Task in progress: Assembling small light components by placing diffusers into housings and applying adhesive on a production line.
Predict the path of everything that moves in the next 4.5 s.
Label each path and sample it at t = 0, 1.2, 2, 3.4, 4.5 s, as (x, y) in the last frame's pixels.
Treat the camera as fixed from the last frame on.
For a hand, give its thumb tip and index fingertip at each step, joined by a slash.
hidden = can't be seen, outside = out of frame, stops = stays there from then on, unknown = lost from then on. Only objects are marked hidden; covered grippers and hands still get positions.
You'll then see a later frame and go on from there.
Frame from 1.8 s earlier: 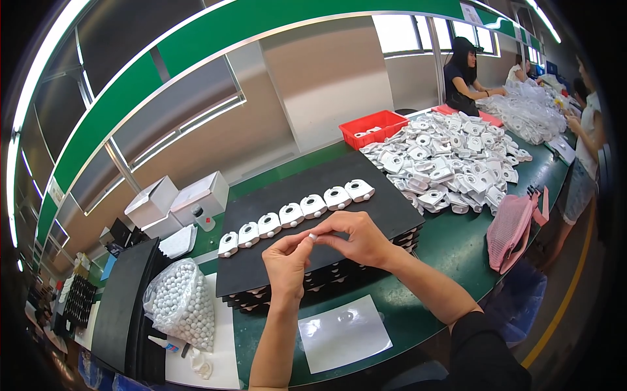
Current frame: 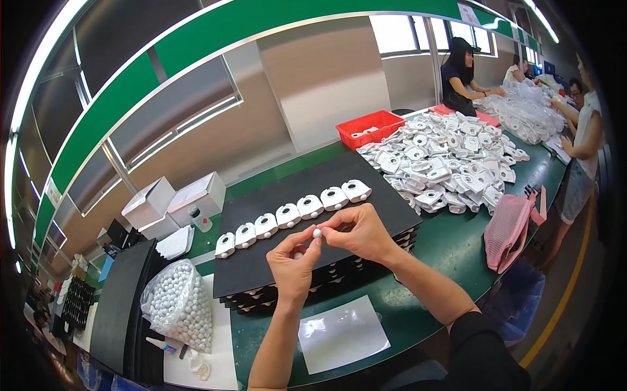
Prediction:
small white diffuser ball: (317, 234) (318, 235) (322, 236) (317, 228) (434, 131)
left hand: (320, 238)/(316, 227) (320, 239)/(316, 229) (323, 242)/(320, 231) (323, 234)/(314, 229) (294, 233)/(283, 225)
right hand: (324, 233)/(320, 231) (326, 236)/(322, 234) (328, 237)/(326, 235) (326, 227)/(316, 223) (435, 142)/(440, 127)

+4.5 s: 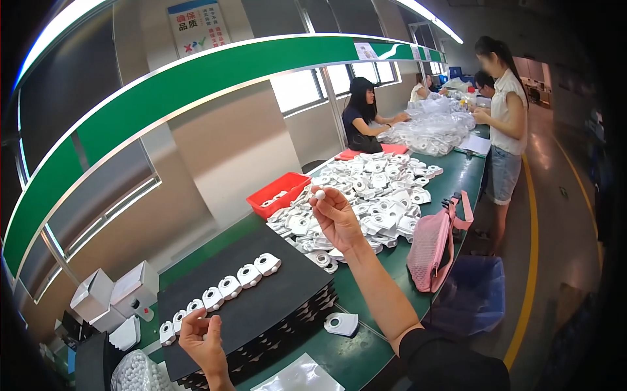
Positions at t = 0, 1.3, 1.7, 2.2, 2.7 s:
right hand: (324, 204)/(326, 189) (322, 201)/(318, 192) (331, 200)/(324, 194) stops

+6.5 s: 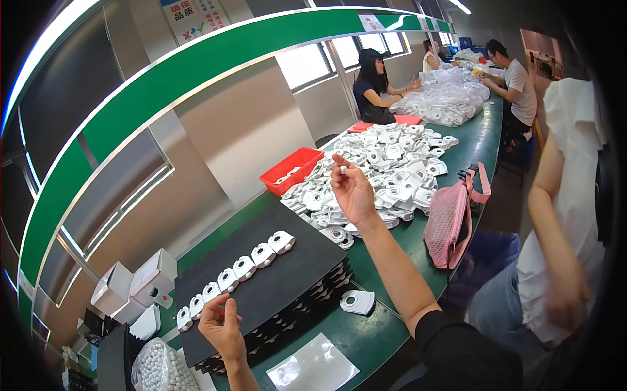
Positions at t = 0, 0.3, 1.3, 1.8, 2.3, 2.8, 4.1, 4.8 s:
small white diffuser ball: (343, 169) (342, 170) (353, 160) (387, 230) stops
small white diffuser ball: hidden hidden hidden hidden hidden (232, 316) (273, 344) (282, 345)
handful of white diffuser balls: hidden hidden hidden (235, 333) (221, 333) (239, 343) (269, 375) (276, 376)
white plastic light housing: (357, 302) (357, 302) (357, 302) (357, 302) (358, 301) (347, 294) (353, 302) (316, 346)
right hand: (347, 170)/(335, 158) (345, 170)/(337, 162) (366, 158)/(350, 160) (386, 169)/(346, 172) (360, 301)/(362, 290) (355, 300)/(359, 295) (367, 303)/(364, 298) (327, 345)/(324, 340)

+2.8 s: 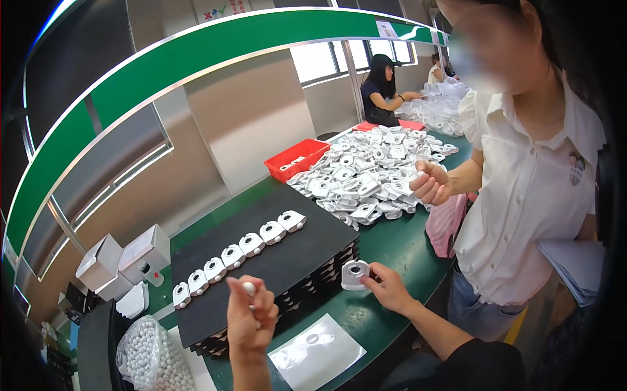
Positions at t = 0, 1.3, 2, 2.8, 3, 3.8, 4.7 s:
small white diffuser ball: (249, 287) (279, 324) (287, 326) (289, 327) (299, 331) (320, 345) hidden
handful of white diffuser balls: (255, 317) (273, 358) (280, 358) hidden hidden hidden (270, 356)
white plastic light housing: (356, 275) (355, 286) (315, 329) (313, 334) (315, 317) (320, 326) (311, 206)
left hand: (236, 279)/(261, 286) (277, 329)/(278, 317) (285, 329)/(287, 322) (290, 332)/(288, 325) (301, 335)/(297, 329) (324, 350)/(310, 341) (275, 339)/(273, 330)
right hand: (362, 282)/(365, 278) (371, 287)/(369, 283) (331, 327)/(329, 322) (333, 331)/(327, 327) (331, 314)/(329, 311) (331, 326)/(327, 325) (313, 199)/(316, 200)

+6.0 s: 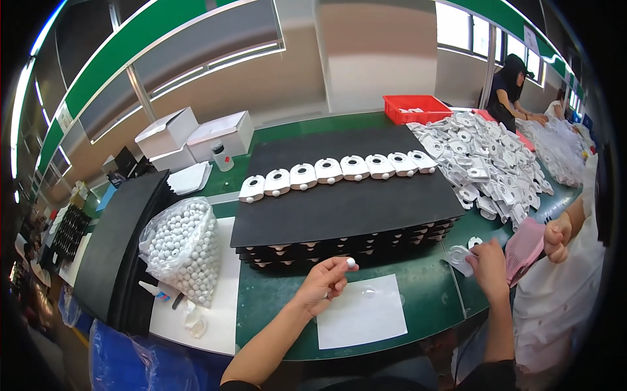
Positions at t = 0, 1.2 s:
white plastic light housing: (459, 260) (371, 290)
left hand: (346, 262)/(351, 263) (348, 275)/(349, 261)
right hand: (468, 263)/(472, 254) (384, 292)/(384, 285)

